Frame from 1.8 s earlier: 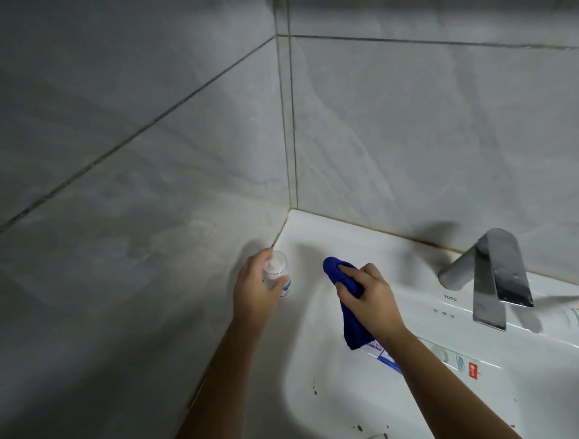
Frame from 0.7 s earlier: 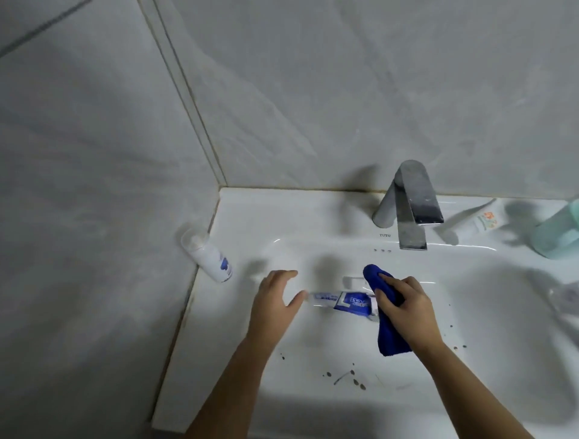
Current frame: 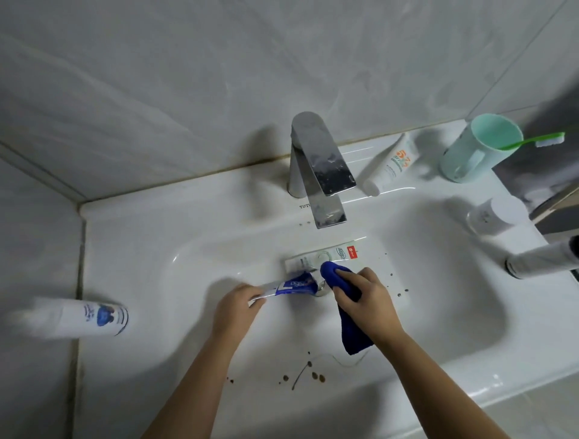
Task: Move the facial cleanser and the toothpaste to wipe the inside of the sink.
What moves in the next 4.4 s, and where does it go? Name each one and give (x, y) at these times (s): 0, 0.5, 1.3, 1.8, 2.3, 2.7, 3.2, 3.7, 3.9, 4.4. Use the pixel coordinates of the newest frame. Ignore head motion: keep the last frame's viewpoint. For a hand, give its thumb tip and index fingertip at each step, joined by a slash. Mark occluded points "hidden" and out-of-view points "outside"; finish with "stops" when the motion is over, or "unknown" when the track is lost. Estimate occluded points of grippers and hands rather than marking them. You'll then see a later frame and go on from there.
blue cleaning cloth: (348, 308) (316, 300) (283, 250) (294, 267) (365, 300) (372, 313) (325, 307) (275, 283) (274, 271) (274, 270)
blue and silver squeezed tube: (289, 288) (241, 286) (221, 199) (222, 200) (220, 205) stops
white and green toothpaste tube: (321, 258) (321, 258) (321, 258) (321, 258) (317, 254) (325, 256) (253, 299) (142, 226) (125, 212) (161, 219)
left hand: (261, 299)/(261, 294) (206, 298)/(210, 292) (178, 203)/(183, 199) (196, 222)/(188, 215) (290, 272)/(287, 258) (296, 273)/(294, 259) (224, 313)/(224, 297) (133, 256)/(118, 246) (121, 239)/(104, 231) (157, 259)/(144, 256)
right hand: (335, 284)/(336, 264) (301, 279)/(299, 257) (271, 227)/(270, 210) (285, 247)/(282, 230) (360, 278)/(361, 262) (367, 287)/(368, 272) (314, 286)/(312, 269) (260, 263)/(255, 244) (261, 251)/(255, 235) (260, 252)/(256, 237)

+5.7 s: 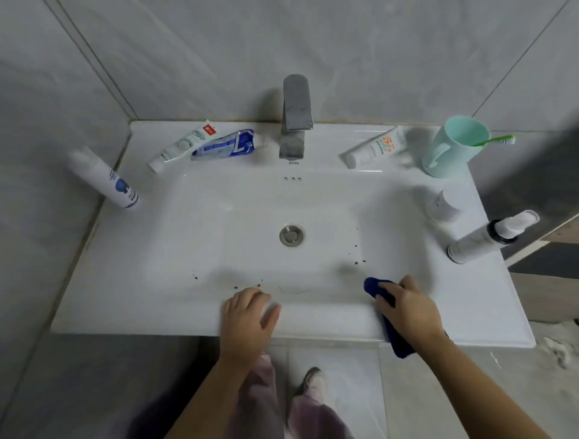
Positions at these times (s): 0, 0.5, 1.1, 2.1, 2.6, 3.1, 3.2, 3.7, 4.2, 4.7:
blue cleaning cloth: (388, 315) (342, 305) (335, 297) (262, 296) (300, 288) (321, 292) (294, 302) (347, 289) (295, 289) (247, 292)
left hand: (275, 304)/(267, 302) (276, 303)/(265, 298) (205, 298)/(196, 301) (206, 300)/(195, 301) (205, 299)/(193, 301) (205, 298)/(193, 302) (204, 300)/(193, 303) (259, 301)/(242, 302) (259, 303)/(244, 301) (161, 289)/(145, 277)
right hand: (380, 293)/(381, 282) (323, 288)/(320, 289) (315, 284)/(314, 287) (242, 288)/(233, 282) (282, 279)/(276, 271) (301, 283)/(295, 277) (272, 288)/(268, 283) (332, 281)/(327, 273) (280, 283)/(274, 276) (228, 286)/(225, 278)

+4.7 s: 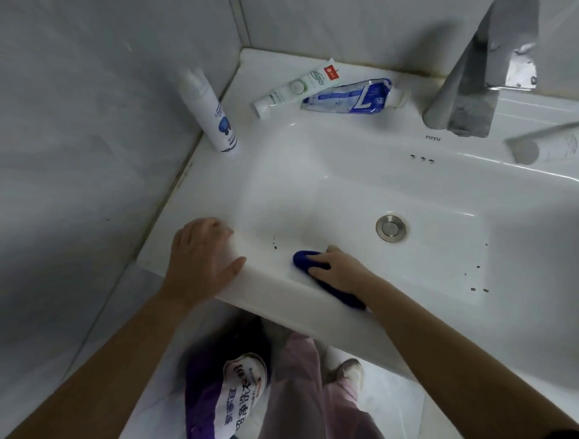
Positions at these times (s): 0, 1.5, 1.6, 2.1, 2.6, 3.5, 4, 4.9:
blue cleaning cloth: (327, 279) (330, 274) (316, 266) (291, 274) (325, 263) (283, 280) (265, 276) (253, 227)
left hand: (243, 253)/(227, 233) (231, 252)/(223, 226) (231, 252)/(223, 226) (230, 252)/(222, 225) (231, 252)/(223, 225) (224, 248)/(223, 227) (222, 250)/(221, 226) (223, 246)/(218, 221)
right hand: (309, 266)/(304, 255) (312, 259)/(303, 250) (296, 252)/(290, 242) (266, 261)/(255, 254) (310, 249)/(305, 235) (261, 263)/(250, 247) (246, 268)/(230, 251) (239, 220)/(243, 201)

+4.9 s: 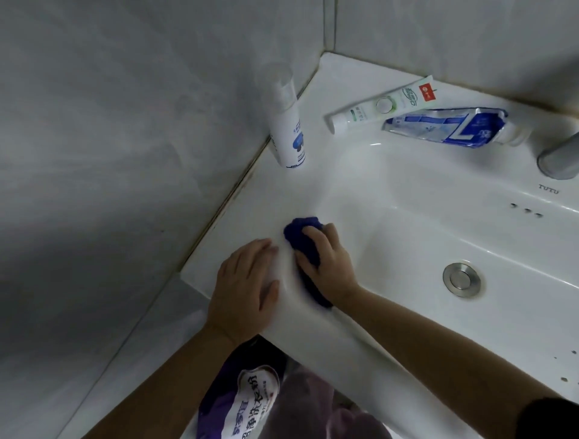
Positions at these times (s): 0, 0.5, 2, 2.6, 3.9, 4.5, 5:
blue cleaning cloth: (308, 258) (338, 219) (326, 252) (379, 224) (380, 195) (348, 188) (378, 222)
left hand: (276, 277)/(273, 246) (276, 275)/(274, 244) (310, 213)/(315, 185) (313, 212)/(316, 183) (314, 212)/(317, 183) (314, 213)/(316, 185) (360, 233)/(356, 208)
right hand: (295, 248)/(302, 226) (339, 202)/(348, 190) (318, 241)/(321, 223) (376, 218)/(382, 208) (390, 181)/(408, 177) (363, 172)/(374, 163) (382, 207)/(390, 196)

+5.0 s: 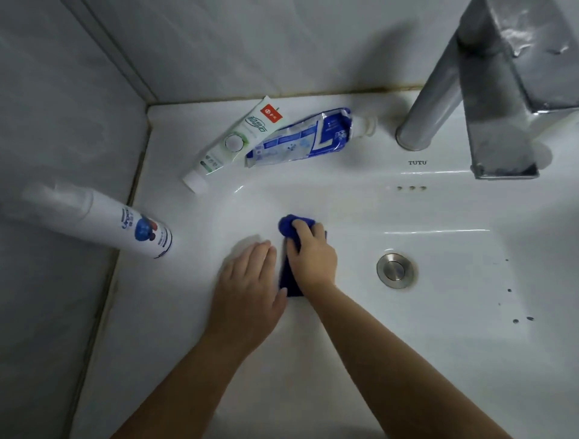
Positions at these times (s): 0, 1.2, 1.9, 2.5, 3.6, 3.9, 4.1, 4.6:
blue cleaning cloth: (295, 253) (341, 219) (434, 249) (534, 224) (440, 251) (547, 247) (501, 309) (498, 287)
left hand: (277, 286)/(263, 255) (321, 286)/(303, 258) (329, 277)/(302, 260) (396, 275)/(382, 241) stops
right hand: (291, 237)/(294, 221) (338, 211)/(340, 191) (432, 233)/(431, 217) (562, 214)/(574, 200) (456, 230)/(456, 218) (523, 225)/(512, 210) (483, 310)/(475, 286) (484, 278)/(480, 260)

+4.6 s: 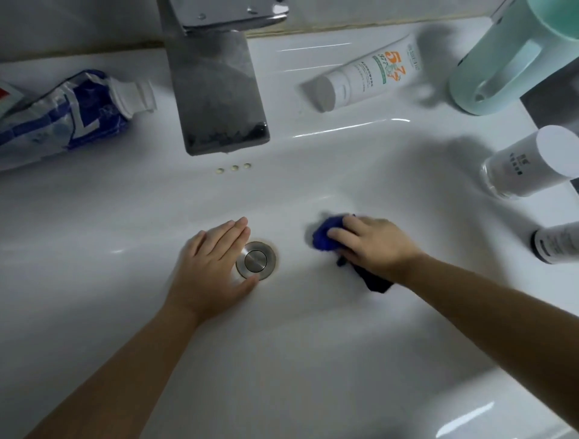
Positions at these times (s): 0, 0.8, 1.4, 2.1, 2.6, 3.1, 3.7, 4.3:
blue cleaning cloth: (351, 249) (407, 213) (418, 209) (345, 230) (432, 328) (455, 345) (339, 332) (221, 438)
left hand: (254, 267)/(243, 228) (255, 265)/(242, 229) (253, 265)/(244, 226) (254, 268)/(243, 229) (252, 267)/(241, 229) (253, 267)/(244, 228) (245, 322)/(232, 274) outside
right hand: (338, 244)/(333, 226) (421, 242)/(394, 191) (410, 197)/(418, 187) (332, 219)/(333, 205) (407, 315)/(391, 300) (422, 331)/(404, 311) (316, 327)/(307, 300) outside/(172, 423)

